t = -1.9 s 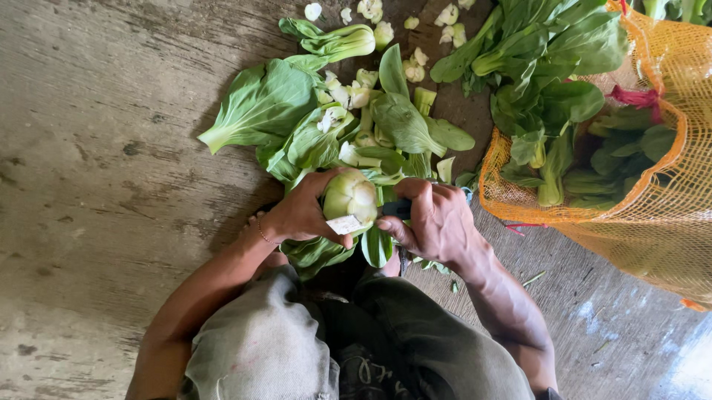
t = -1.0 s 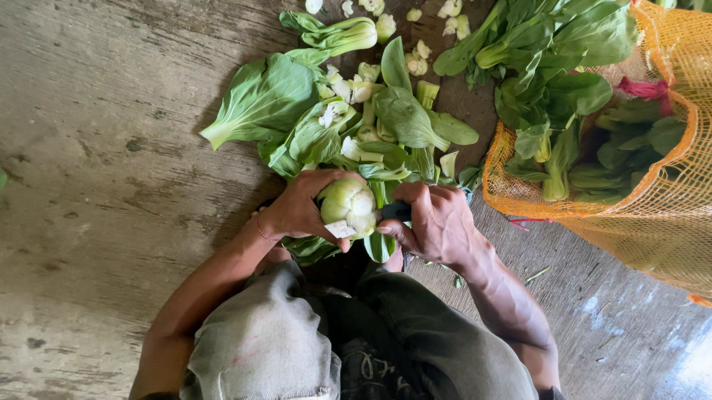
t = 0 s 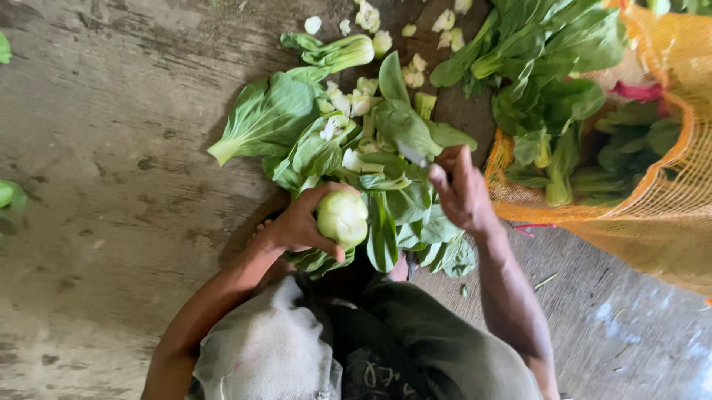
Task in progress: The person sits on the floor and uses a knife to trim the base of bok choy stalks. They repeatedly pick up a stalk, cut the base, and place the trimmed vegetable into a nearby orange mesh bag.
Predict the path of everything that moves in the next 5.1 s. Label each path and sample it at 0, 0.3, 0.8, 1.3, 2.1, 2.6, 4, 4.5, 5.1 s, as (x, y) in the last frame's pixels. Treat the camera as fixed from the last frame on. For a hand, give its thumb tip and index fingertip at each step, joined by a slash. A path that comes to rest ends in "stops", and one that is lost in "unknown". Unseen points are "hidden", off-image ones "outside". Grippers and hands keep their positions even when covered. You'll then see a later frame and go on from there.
small knife with dark handle: (428, 164) (380, 212) (428, 204) (403, 196) (362, 232) (405, 188) (411, 197) (425, 198) (410, 188)
bok choy head: (340, 220) (352, 209) (349, 214) (342, 230) (347, 217) (357, 244) (354, 228) (374, 216) (374, 213)
left hand: (345, 263)/(361, 197) (361, 246)/(353, 179) (349, 248)/(358, 189) (330, 201)/(360, 181) (348, 254)/(359, 210) (352, 276)/(370, 224) (361, 262)/(363, 200) (341, 158)/(344, 157) (376, 212)/(382, 185)
right hand: (432, 166)/(445, 159) (357, 243)/(384, 190) (399, 238)/(394, 208) (399, 207)/(409, 192) (369, 237)/(385, 201) (417, 187)/(428, 169) (411, 205)/(422, 182) (394, 228)/(398, 179) (397, 168)/(396, 169)

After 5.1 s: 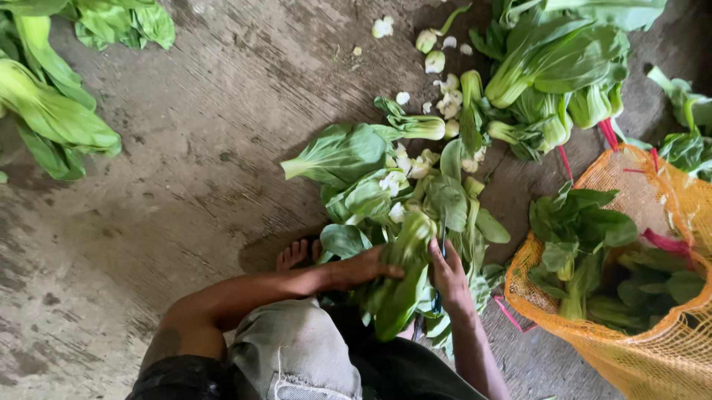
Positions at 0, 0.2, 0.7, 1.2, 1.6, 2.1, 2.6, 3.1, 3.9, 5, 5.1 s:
small knife with dark handle: (441, 261) (460, 248) (467, 250) (571, 280) (582, 217) (406, 295) (426, 268) (411, 285) (455, 258) (474, 246) (471, 249)
bok choy head: (403, 272) (361, 144) hidden hidden hidden hidden hidden hidden hidden hidden hidden
bok choy head: (576, 228) (576, 228) (576, 228) (618, 252) (589, 227) (410, 212) (421, 225) (416, 254) (417, 283) (307, 30) hidden
left hand: (408, 272)/(416, 250) (367, 135)/(355, 110) (401, 146)/(400, 137) (382, 197)/(384, 191) (384, 207)/(386, 200) (390, 185)/(420, 182) (412, 259)/(416, 200) (387, 282)/(414, 241) (386, 321)/(415, 274) (242, 21)/(299, 18) outside
right hand: (436, 239)/(431, 240) (449, 241)/(444, 229) (460, 246)/(458, 242) (549, 271)/(587, 270) (555, 212)/(591, 198) (411, 299)/(413, 269) (426, 277)/(445, 245) (415, 295)/(438, 254) (457, 267)/(472, 238) (450, 247)/(456, 233) (446, 249)/(451, 237)

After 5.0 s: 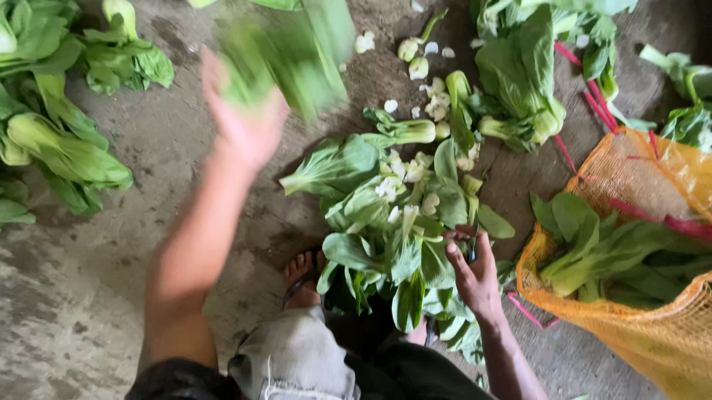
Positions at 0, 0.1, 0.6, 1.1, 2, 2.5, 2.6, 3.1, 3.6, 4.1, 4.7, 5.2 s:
small knife with dark handle: (473, 242) (470, 246) (524, 240) (600, 263) (451, 261) (420, 266) (419, 264) (434, 263) (467, 246) (423, 260) (408, 278) (426, 278)
bok choy head: (606, 253) (606, 253) (606, 253) (614, 257) (351, 171) (402, 226) (404, 231) (405, 218) (415, 239) (405, 235) (399, 251) (397, 271)
left hand: (222, 56)/(276, 46) outside (364, 177)/(371, 178) (366, 197)/(369, 198) (353, 166)/(357, 144) (408, 269)/(408, 202) (405, 279)/(407, 210) (414, 254)/(389, 198) (413, 270)/(402, 218) (411, 265)/(384, 212) (403, 276)/(390, 231) (392, 302)/(393, 249)
right hand: (449, 246)/(454, 232) (445, 248)/(450, 236) (519, 247)/(530, 241) (567, 249)/(637, 266) (459, 265)/(459, 257) (426, 274)/(450, 255) (422, 273)/(449, 251) (396, 275)/(445, 245) (448, 237)/(447, 242) (434, 266)/(455, 254) (412, 287)/(446, 259) (423, 291)/(456, 262)

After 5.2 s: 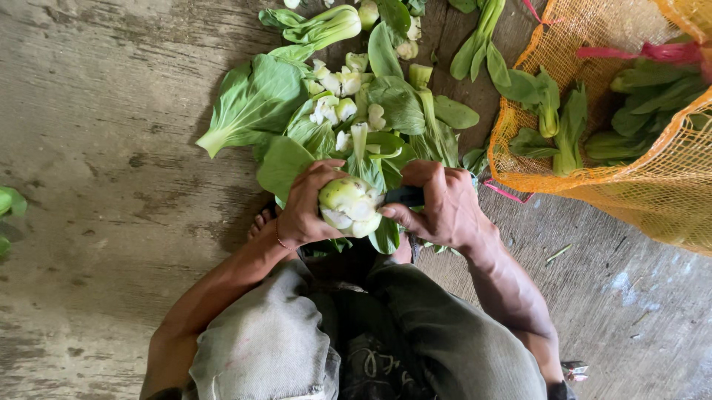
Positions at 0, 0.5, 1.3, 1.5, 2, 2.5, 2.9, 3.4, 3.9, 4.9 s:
small knife with dark handle: (384, 200) (414, 171) (426, 178) (423, 191) (426, 161) (398, 166) (507, 102) (553, 125) (500, 147) (383, 184)
bok choy head: (347, 206) (362, 232) (379, 217) (374, 229) (354, 189) hidden hidden hidden hidden hidden
bok choy head: (571, 130) (571, 130) (571, 130) (571, 130) (571, 130) (571, 130) (571, 130) (565, 115) (481, 117) (342, 160)
left hand: (360, 230)/(341, 177) (360, 267)/(371, 203) (350, 161)/(295, 115) (358, 201)/(365, 151) (363, 177)/(370, 172) outside (285, 126)/(287, 113) (316, 151)/(314, 136) (366, 179)/(363, 150) (356, 185)/(340, 135)
right hand: (385, 215)/(413, 172) (416, 179)/(441, 144) (418, 204)/(389, 175) (423, 184)/(387, 179) (410, 152)/(397, 142) (380, 170)/(370, 158) (502, 111)/(512, 101) (529, 125)/(557, 113) (471, 154)/(471, 140) (388, 191)/(393, 172)

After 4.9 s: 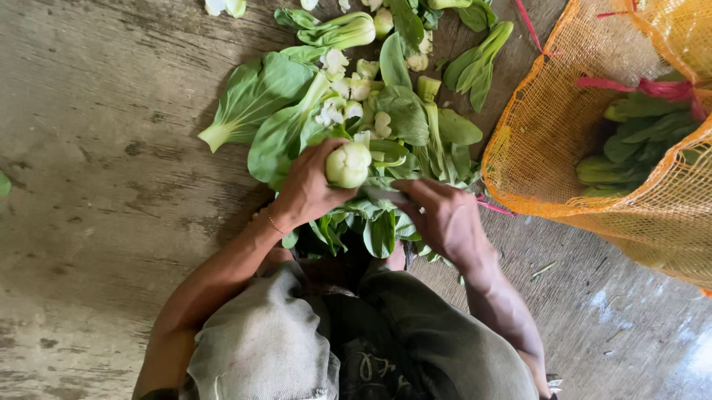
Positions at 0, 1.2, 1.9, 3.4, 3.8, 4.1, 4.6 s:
small knife with dark handle: (389, 194) (404, 185) (360, 211) (405, 187) (413, 178) (406, 190) (378, 221)
bok choy head: (347, 167) (360, 193) (346, 185) hidden hidden hidden hidden
small bok choy head: hidden hidden hidden (382, 194) (387, 210) (361, 191) (362, 203)
left hand: (360, 193)/(349, 142) (361, 217)/(376, 175) (364, 214)/(365, 182) (94, 131)/(18, 115) (386, 227)/(384, 181) (378, 212)/(377, 176) (369, 225)/(371, 189)
right hand: (394, 202)/(399, 183) (380, 212)/(393, 182) (372, 215)/(388, 177) (400, 213)/(414, 185) (410, 194)/(394, 157) (403, 201)/(414, 160) (379, 229)/(398, 183)

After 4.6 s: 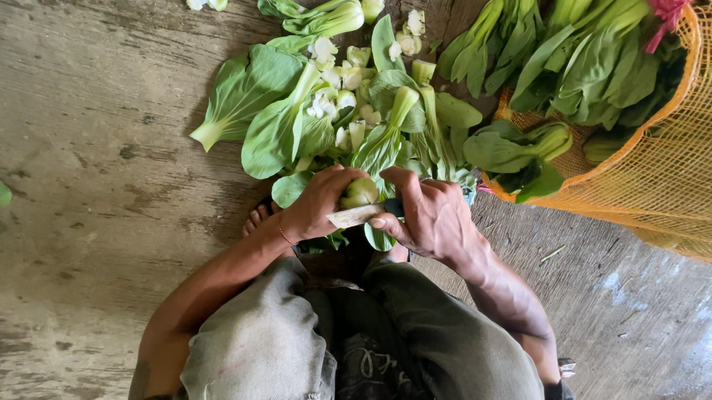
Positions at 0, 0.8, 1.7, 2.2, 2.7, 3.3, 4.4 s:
small knife with dark handle: (373, 212) (373, 208) (412, 185) (423, 152) (571, 152) (540, 183) (391, 208)
small bok choy head: (358, 194) (355, 202) (362, 183) (94, 156) hidden hidden hidden
bok choy head: (521, 153) (521, 153) (521, 153) (521, 153) (529, 151) (494, 172) (334, 219)
left hand: (367, 216)/(367, 180) (371, 218)/(353, 185) (368, 202)/(363, 173) (73, 154)/(62, 136) (54, 151)/(22, 143) (335, 155)/(344, 139) (333, 200)/(361, 143)
right hand: (373, 221)/(392, 172) (377, 215)/(396, 170) (380, 205)/(389, 183) (413, 165)/(431, 158) (551, 136)/(572, 144) (506, 201)/(522, 164) (400, 214)/(412, 180)

